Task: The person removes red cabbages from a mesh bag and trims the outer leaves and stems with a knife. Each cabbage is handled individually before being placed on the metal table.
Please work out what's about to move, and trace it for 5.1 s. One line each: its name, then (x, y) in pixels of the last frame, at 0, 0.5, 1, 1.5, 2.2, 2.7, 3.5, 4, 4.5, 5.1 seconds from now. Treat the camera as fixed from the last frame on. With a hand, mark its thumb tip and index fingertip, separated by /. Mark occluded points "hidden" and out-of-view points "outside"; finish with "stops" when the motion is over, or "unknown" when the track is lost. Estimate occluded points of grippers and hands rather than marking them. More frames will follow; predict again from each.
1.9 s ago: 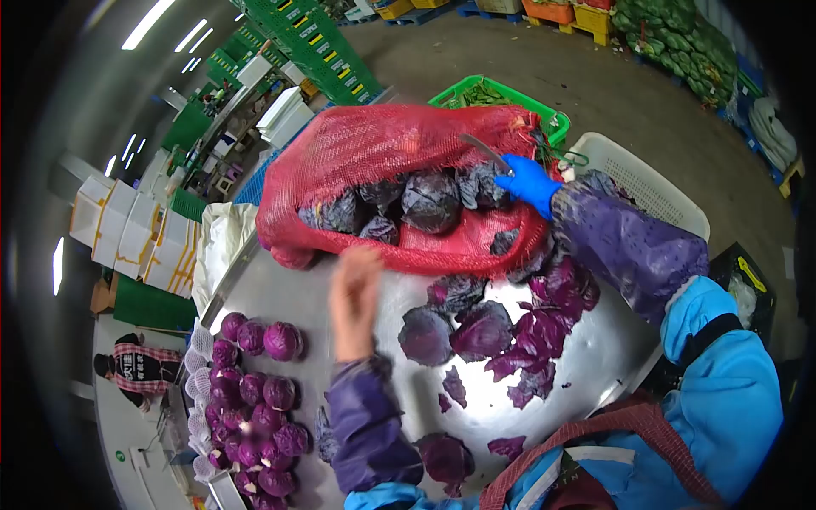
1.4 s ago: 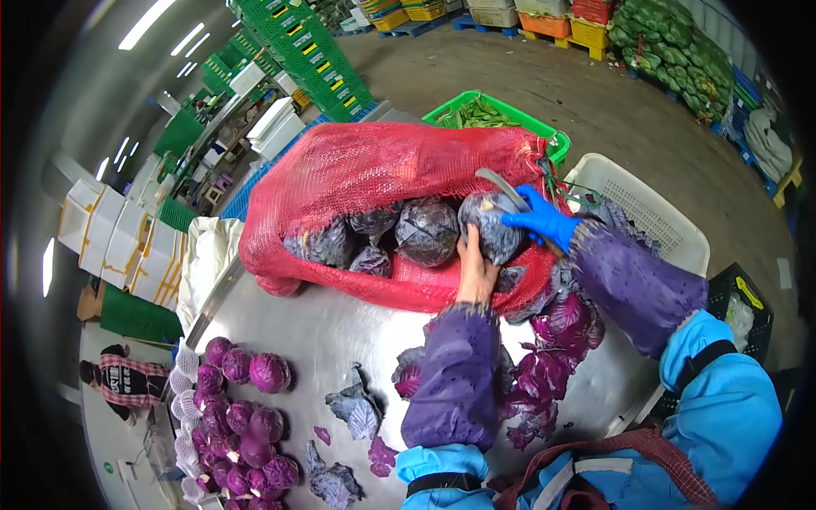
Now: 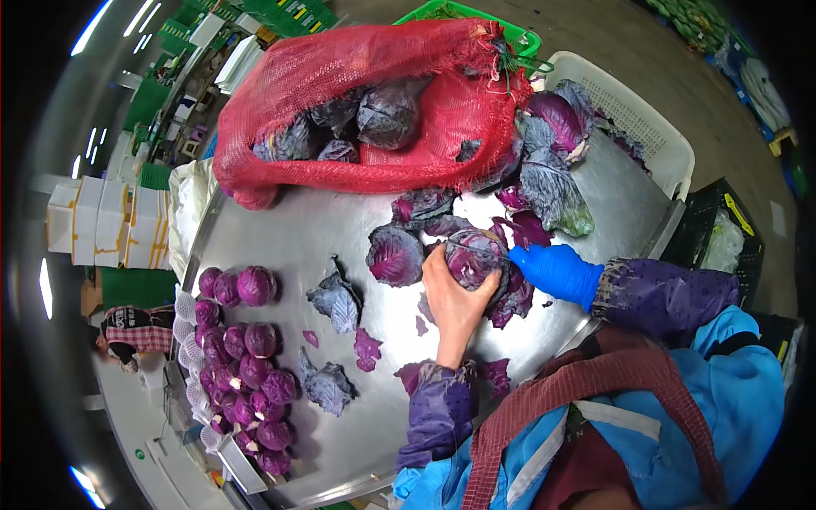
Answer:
curved knife: (491, 240) (502, 235) (487, 237) (468, 239) (489, 212) (474, 229) (443, 261) (445, 259) (461, 229) (484, 242)
red cabbage: (474, 261) (470, 279) (456, 287) (473, 267) (496, 266) (454, 297) (472, 285) (480, 284) (510, 296) (486, 303)
left hand: (491, 274)/(441, 248) (488, 302)/(438, 275) (476, 304)/(419, 286) (503, 274)/(445, 259) (523, 277)/(472, 255) (470, 299)/(416, 290) (496, 296)/(434, 274) (503, 296)/(441, 276) (531, 313)/(474, 285) (514, 315)/(449, 303)
right hand: (524, 270)/(510, 250) (511, 248)/(513, 246) (565, 176)/(557, 164) (503, 262)/(480, 240) (499, 228)/(497, 217) (523, 267)/(518, 261) (467, 260)/(444, 254) (467, 260)/(448, 251) (484, 233)/(469, 223) (510, 256)/(490, 237)

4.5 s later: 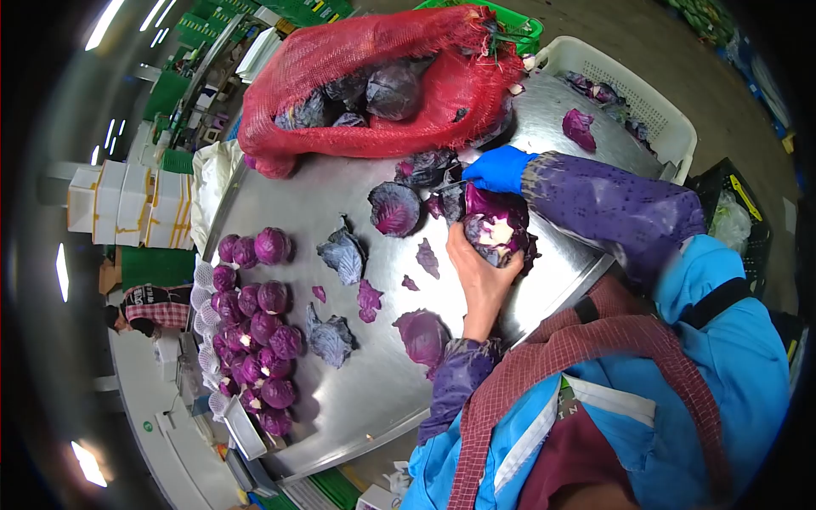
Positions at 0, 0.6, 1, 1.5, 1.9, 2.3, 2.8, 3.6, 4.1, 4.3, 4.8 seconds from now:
curved knife: (454, 182) (468, 185) (481, 197) (495, 171) (460, 230) (453, 240) (480, 201) (466, 189) (455, 173) (491, 137) (484, 178)
red cabbage: (493, 235) (473, 243) (477, 242) (479, 253) (465, 264) (457, 271) (472, 266) (478, 242) (481, 204) (498, 214) (496, 203)
left hand: (516, 254)/(459, 222) (500, 256)/(438, 242) (504, 257)/(447, 239) (505, 270)/(449, 250) (485, 283)/(440, 244) (456, 272)/(432, 265) (474, 266)/(442, 262) (493, 261)/(437, 243) (508, 213)/(449, 191) (520, 226)/(465, 191) (518, 216)/(462, 183)
right hand: (474, 185)/(462, 178) (491, 197)/(473, 181) (491, 218)/(492, 208) (510, 202)/(512, 186) (472, 245)/(465, 235) (459, 254)/(461, 229) (489, 214)/(493, 209) (487, 224)/(482, 199) (485, 184)/(468, 174) (498, 156)/(489, 142) (516, 201)/(493, 177)

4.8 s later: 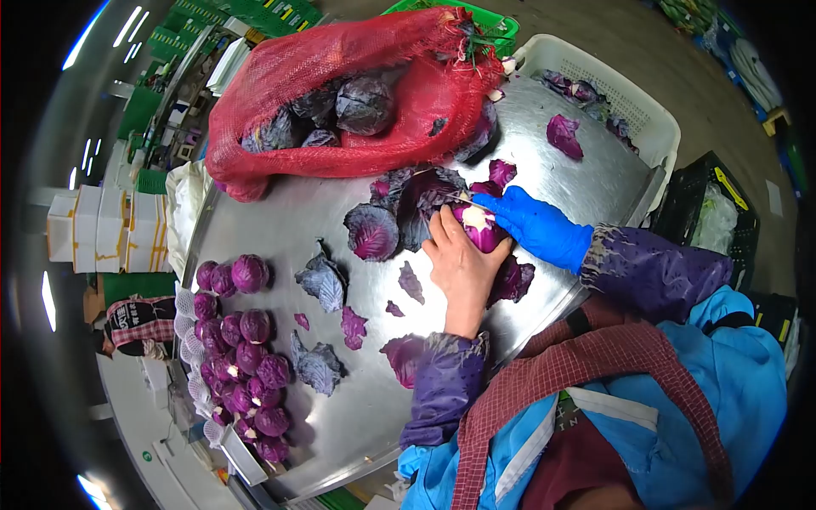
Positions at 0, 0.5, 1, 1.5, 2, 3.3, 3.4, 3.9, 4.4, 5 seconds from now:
curved knife: (467, 200) (452, 175) (488, 167) (497, 155) (500, 189) (467, 254) (466, 253) (482, 196) (469, 189) (473, 236)
red cabbage: (481, 227) (484, 215) (481, 244) (490, 220) (478, 246) (478, 262) (480, 263) (470, 275) (463, 282) (463, 277)
left hand: (504, 239)/(443, 208) (504, 224)/(450, 197) (504, 261)/(450, 229) (492, 275)/(450, 253) (497, 249)/(438, 226) (500, 272)/(448, 237) (502, 276)/(452, 237) (486, 291)/(432, 263) (467, 287)/(431, 266) (469, 275)/(431, 268)
right hand: (502, 224)/(477, 200) (482, 189)/(469, 175) (497, 183)/(500, 186) (508, 180)/(517, 172) (503, 214)/(499, 201) (495, 267)/(505, 237) (496, 268)/(506, 239) (495, 239)/(495, 213) (500, 218)/(497, 198) (492, 274)/(509, 254)

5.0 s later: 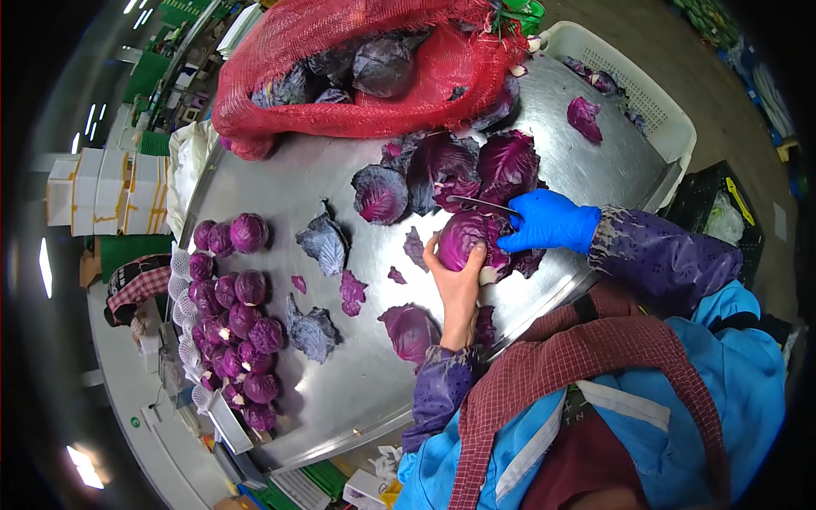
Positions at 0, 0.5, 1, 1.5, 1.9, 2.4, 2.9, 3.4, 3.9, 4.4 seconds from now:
curved knife: (487, 204) (505, 183) (476, 186) (426, 213) (466, 222) (473, 71) outside outside (468, 3) (459, 66)
red cabbage: (473, 246) (476, 248) (501, 267) (424, 268) (234, 344) hidden hidden hidden hidden hidden
red cabbage: hidden hidden hidden hidden hidden hidden hidden (429, 40) (470, 87) (457, 118)
red mesh bag: (367, 69) (367, 69) (367, 69) (367, 69) (367, 69) (367, 69) (368, 67) (361, 42) (350, 55) (364, 73)
left hand: (480, 244)/(440, 235) (477, 248)/(441, 235) (472, 284)/(466, 233) (395, 293)/(419, 256) (239, 351)/(231, 345) (260, 161)/(265, 150) (420, 62)/(419, 58) (415, 66)/(387, 62) (498, 98)/(481, 69) (467, 154)/(414, 125)
right hand: (504, 244)/(522, 227) (524, 213)/(528, 203) (497, 208)/(500, 193) (460, 252)/(450, 228) (489, 241)/(476, 233) (552, 78)/(548, 67) outside outside (436, 15)/outside (463, 80)/(462, 97)

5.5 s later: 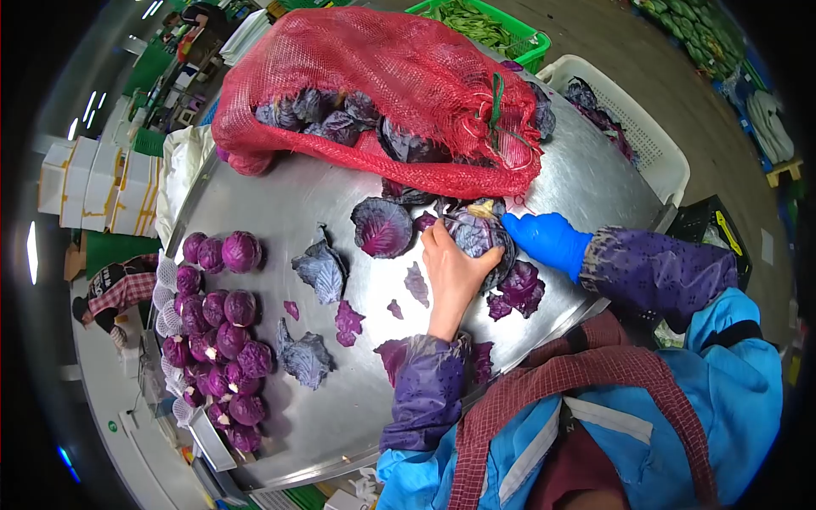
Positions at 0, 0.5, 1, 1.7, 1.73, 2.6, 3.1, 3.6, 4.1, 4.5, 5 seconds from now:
curved knife: (495, 214) (510, 209) (500, 216) (479, 196) (478, 199) (458, 242) (487, 200) (498, 208) (489, 204) (471, 213) (480, 199)
red cabbage: (477, 245) (486, 264) (488, 262) (479, 272) (476, 274) (487, 275) (482, 279) (493, 266) (500, 259) (497, 254) (493, 255)
left hand: (496, 250)/(438, 221) (501, 292)/(449, 254) (501, 277)/(446, 241) (473, 293)/(436, 249) (470, 295)/(432, 252) (507, 277)/(449, 247) (486, 289)/(435, 258) (511, 290)/(453, 245) (516, 279)/(463, 233) (516, 268)/(463, 229) (508, 275)/(455, 234)
right hand: (519, 239)/(509, 221) (537, 220)/(534, 209) (540, 237)/(521, 214) (478, 220)/(475, 207) (479, 224)/(476, 213) (491, 251)/(472, 236) (507, 222)/(506, 220) (531, 232)/(517, 212) (499, 217)/(493, 208) (514, 230)/(488, 213) (511, 219)/(495, 204)

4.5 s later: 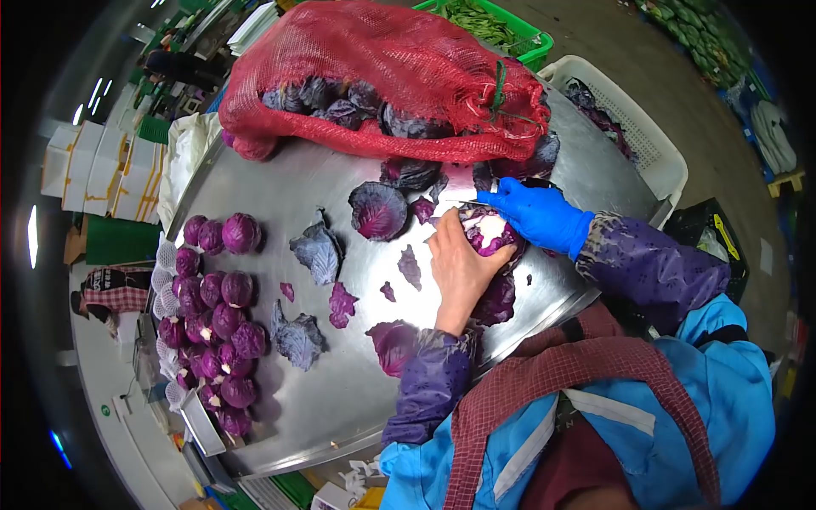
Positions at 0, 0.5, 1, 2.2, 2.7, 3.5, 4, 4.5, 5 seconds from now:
curved knife: (464, 195) (473, 183) (493, 183) (470, 178) (495, 195) (537, 226) (491, 208) (520, 199) (499, 214)
red cabbage: (488, 236) (484, 237) (501, 231) (496, 215) (496, 225) (510, 242) (522, 252) (498, 261) (514, 257)
left hand: (507, 250)/(455, 210) (499, 256)/(448, 215) (516, 255)/(472, 206) (521, 226)/(464, 196) (516, 245)/(465, 204) (527, 264)/(473, 222) (534, 278)/(493, 222) (514, 286)/(463, 244) (529, 286)/(484, 242)
right hand: (505, 213)/(480, 196) (503, 203)/(488, 188) (506, 201)/(502, 190) (505, 196)/(480, 178) (498, 183)/(493, 170) (566, 230)/(561, 221) (512, 229)/(503, 203) (518, 226)/(509, 199) (526, 233)/(512, 213)

